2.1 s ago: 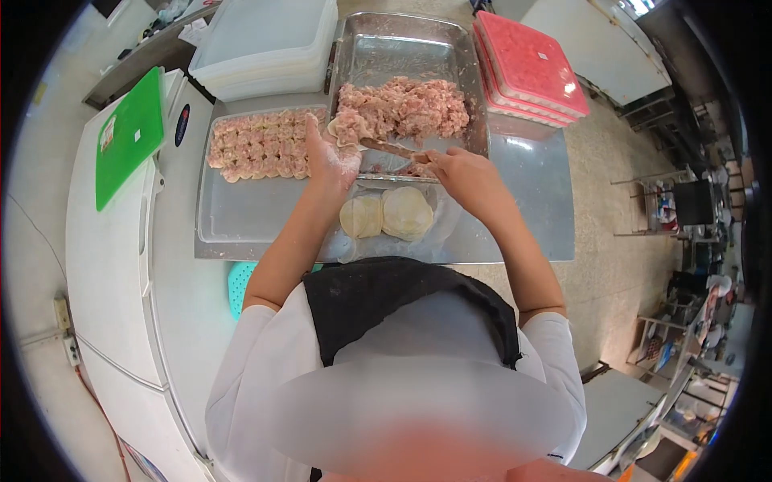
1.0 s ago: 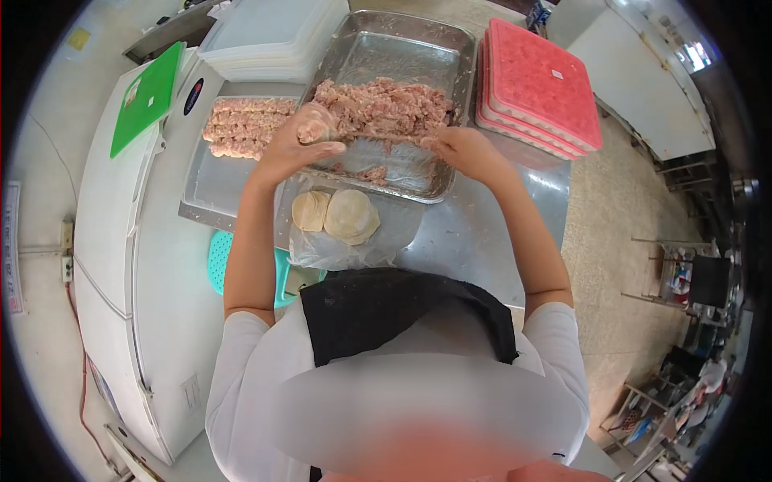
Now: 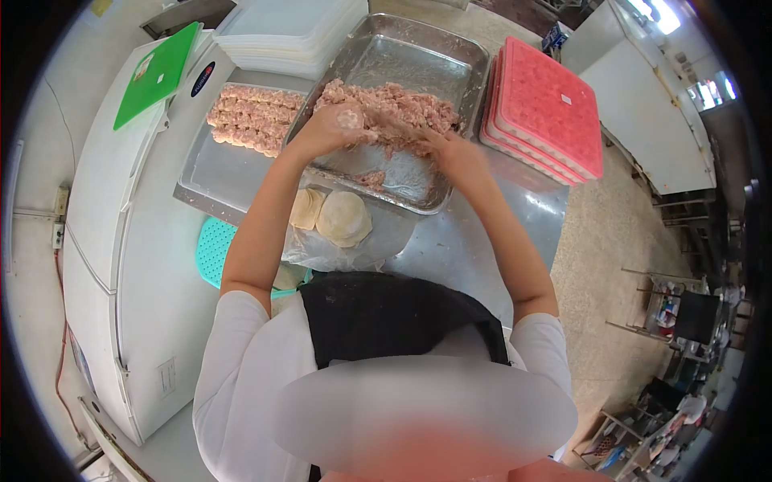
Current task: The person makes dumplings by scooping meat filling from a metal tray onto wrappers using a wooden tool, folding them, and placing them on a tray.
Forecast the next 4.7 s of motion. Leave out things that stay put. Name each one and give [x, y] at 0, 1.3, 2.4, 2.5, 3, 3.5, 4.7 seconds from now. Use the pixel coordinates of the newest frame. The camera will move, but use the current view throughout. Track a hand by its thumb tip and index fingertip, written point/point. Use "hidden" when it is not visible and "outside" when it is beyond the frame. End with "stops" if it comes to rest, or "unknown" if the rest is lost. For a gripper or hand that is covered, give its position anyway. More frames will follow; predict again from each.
wooden spatula: [401, 128] [305, 169] [383, 200] [415, 197] hidden hidden [315, 165]
dumpling (round wrapper with meat): [347, 120] [192, 143] [210, 131] stops
dumpling (round wrapper with meat): hidden hidden hidden hidden [341, 215] [346, 201] [240, 153]
left hand: [367, 141]/[364, 123] [192, 160]/[192, 140] [215, 134]/[210, 114] [216, 136]/[211, 116] [321, 221]/[325, 201] [333, 214]/[336, 208] [228, 143]/[238, 134]
right hand: [425, 152]/[421, 137] [316, 210]/[327, 197] [395, 234]/[409, 234] [439, 215]/[450, 218] [424, 150]/[428, 153] [406, 157]/[410, 160] [328, 174]/[336, 178]

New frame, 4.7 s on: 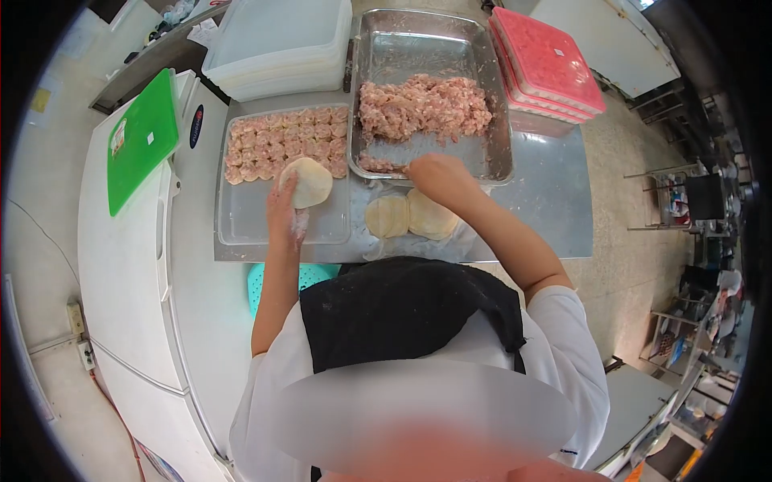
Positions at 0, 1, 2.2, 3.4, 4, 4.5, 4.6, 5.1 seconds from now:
wooden spatula: [396, 170] [475, 135] [503, 99] [445, 182] [487, 210] [515, 140] [509, 111] [488, 141]
dumpling (round wrapper with meat): [308, 182] [407, 110] [445, 107] [288, 205] [339, 182] stops
left hand: [291, 174]/[295, 163] [381, 90]/[406, 84] [469, 119]/[454, 100] [301, 223]/[292, 196] [341, 193]/[330, 159] [326, 187]/[319, 159] [352, 191]/[344, 167] [446, 221]/[445, 208]
right hand: [416, 174]/[421, 176] [506, 158]/[500, 148] [526, 114]/[521, 109] [466, 209]/[462, 198] [499, 245]/[492, 237] [528, 144]/[535, 149] [529, 121]/[532, 125] [523, 134]/[524, 135]

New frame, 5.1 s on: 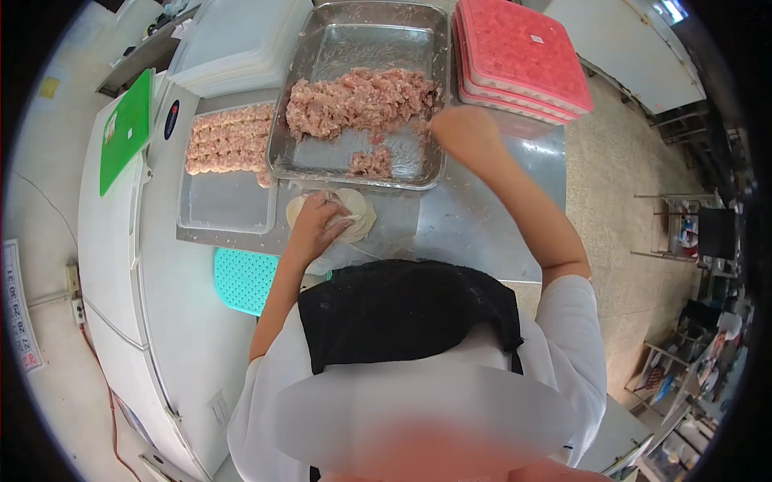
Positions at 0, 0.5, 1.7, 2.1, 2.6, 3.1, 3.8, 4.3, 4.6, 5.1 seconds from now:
wooden spatula: [405, 139] [376, 175] [336, 132] [374, 135] [388, 107] [388, 121] [291, 180] [368, 210] [367, 188] [371, 178]
dumpling (round wrapper with meat): [347, 206] [304, 188] [286, 120] [324, 125] [325, 110] [323, 127] [209, 192] [247, 182] stops
left hand: [347, 225]/[347, 211] [290, 182]/[295, 170] [253, 92]/[293, 82] [344, 144]/[345, 100] [353, 120]/[338, 106] [348, 149]/[343, 121] [224, 211]/[218, 182] [250, 193]/[237, 169] [258, 188]/[242, 157] [338, 228]/[338, 204]
right hand: [446, 131]/[449, 132] [393, 175]/[407, 180] [369, 149]/[371, 139] [410, 155]/[402, 140] [417, 119]/[407, 106] [427, 137]/[419, 122] [316, 210]/[318, 187] [379, 253]/[381, 239] [392, 214]/[394, 215] [413, 147]/[418, 149]

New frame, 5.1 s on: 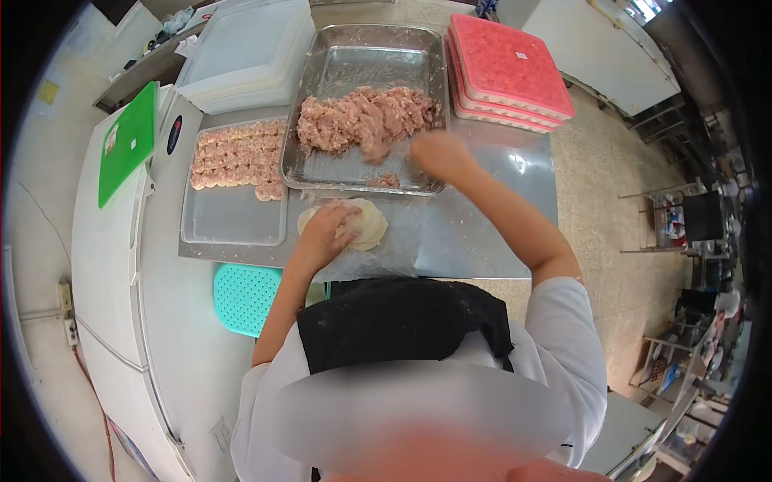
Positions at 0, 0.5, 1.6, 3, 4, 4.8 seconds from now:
wooden spatula: [387, 184] [390, 176] [387, 160] [409, 140] [360, 149] [365, 209]
dumpling (round wrapper with meat): [361, 219] [353, 215] [287, 139] [356, 141] [301, 151] [251, 193]
left hand: [356, 232]/[356, 209] [349, 223]/[349, 213] [251, 130]/[279, 120] [374, 157]/[377, 138] [306, 171]/[295, 133] [245, 209]/[230, 182]
right hand: [421, 156]/[425, 158] [416, 170]/[419, 171] [388, 161]/[404, 166] [431, 155]/[417, 144] [387, 162]/[386, 144] [379, 243]/[380, 232]

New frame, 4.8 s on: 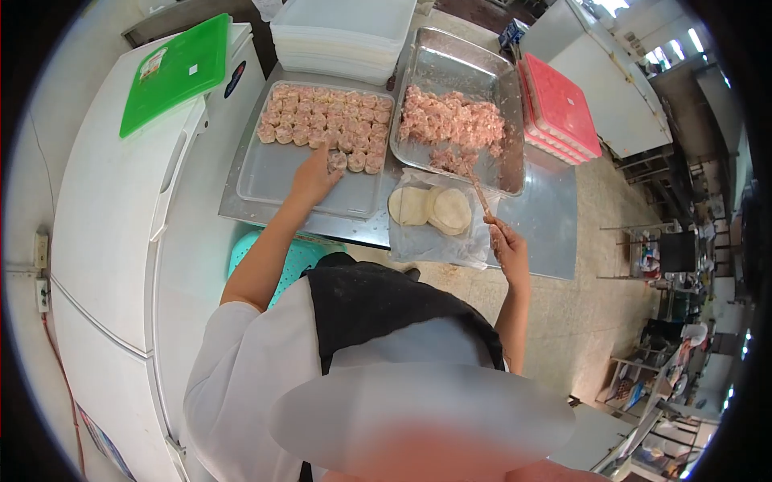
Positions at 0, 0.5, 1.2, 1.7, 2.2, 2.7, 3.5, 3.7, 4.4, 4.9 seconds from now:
wooden spatula: [480, 196] [483, 167] [475, 153] [474, 177] [477, 129] [485, 139] [526, 147] [521, 146] [524, 150] [479, 166]
dumpling (round wrapper with meat): hidden hidden [461, 203] [442, 171] [461, 119] [446, 112] [480, 140] [472, 135] [455, 142] [316, 149]
left hand: [338, 174]/[329, 140] [362, 171]/[355, 127] [461, 209]/[458, 203] [445, 162]/[440, 157] [440, 92]/[461, 95] [427, 78]/[456, 92] [496, 153]/[487, 137] [490, 153]/[477, 138] [471, 160]/[460, 127] [324, 166]/[313, 138]
right hand: [492, 227]/[487, 219] [502, 193]/[497, 190] [500, 158]/[498, 160] [487, 178]/[490, 182] [493, 156]/[489, 148] [513, 166]/[512, 151] [542, 163]/[535, 154] [537, 159]/[528, 151] [542, 167]/[537, 152] [494, 187]/[488, 178]

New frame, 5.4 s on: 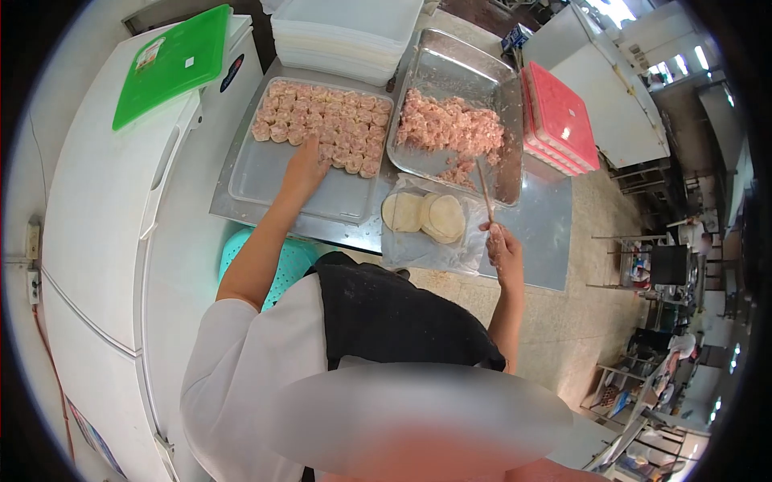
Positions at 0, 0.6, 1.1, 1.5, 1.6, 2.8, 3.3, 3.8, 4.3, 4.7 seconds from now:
wooden spatula: [486, 196] [500, 170] [486, 176] [499, 161] [512, 148] [511, 168] [526, 150] [519, 161] [479, 163] [492, 187]
dumpling (round wrapper with meat): hidden [461, 216] [466, 209] [445, 158] [473, 138] [500, 149] [492, 133] [486, 148] [343, 135] [304, 154]
left hand: [329, 164]/[317, 135] [431, 213]/[439, 193] [455, 212]/[450, 208] [436, 147]/[430, 138] [464, 121]/[459, 113] [502, 170]/[509, 148] [495, 151]/[488, 135] [493, 174]/[484, 152] [356, 162]/[346, 131] [308, 169]/[300, 138]
right hand: [496, 227]/[484, 224] [515, 177]/[520, 183] [493, 185]/[494, 188] [517, 171]/[505, 180] [522, 157]/[507, 168] [528, 178]/[519, 166] [544, 165]/[539, 159] [543, 178]/[539, 165] [495, 183]/[491, 171] [497, 214]/[492, 207]

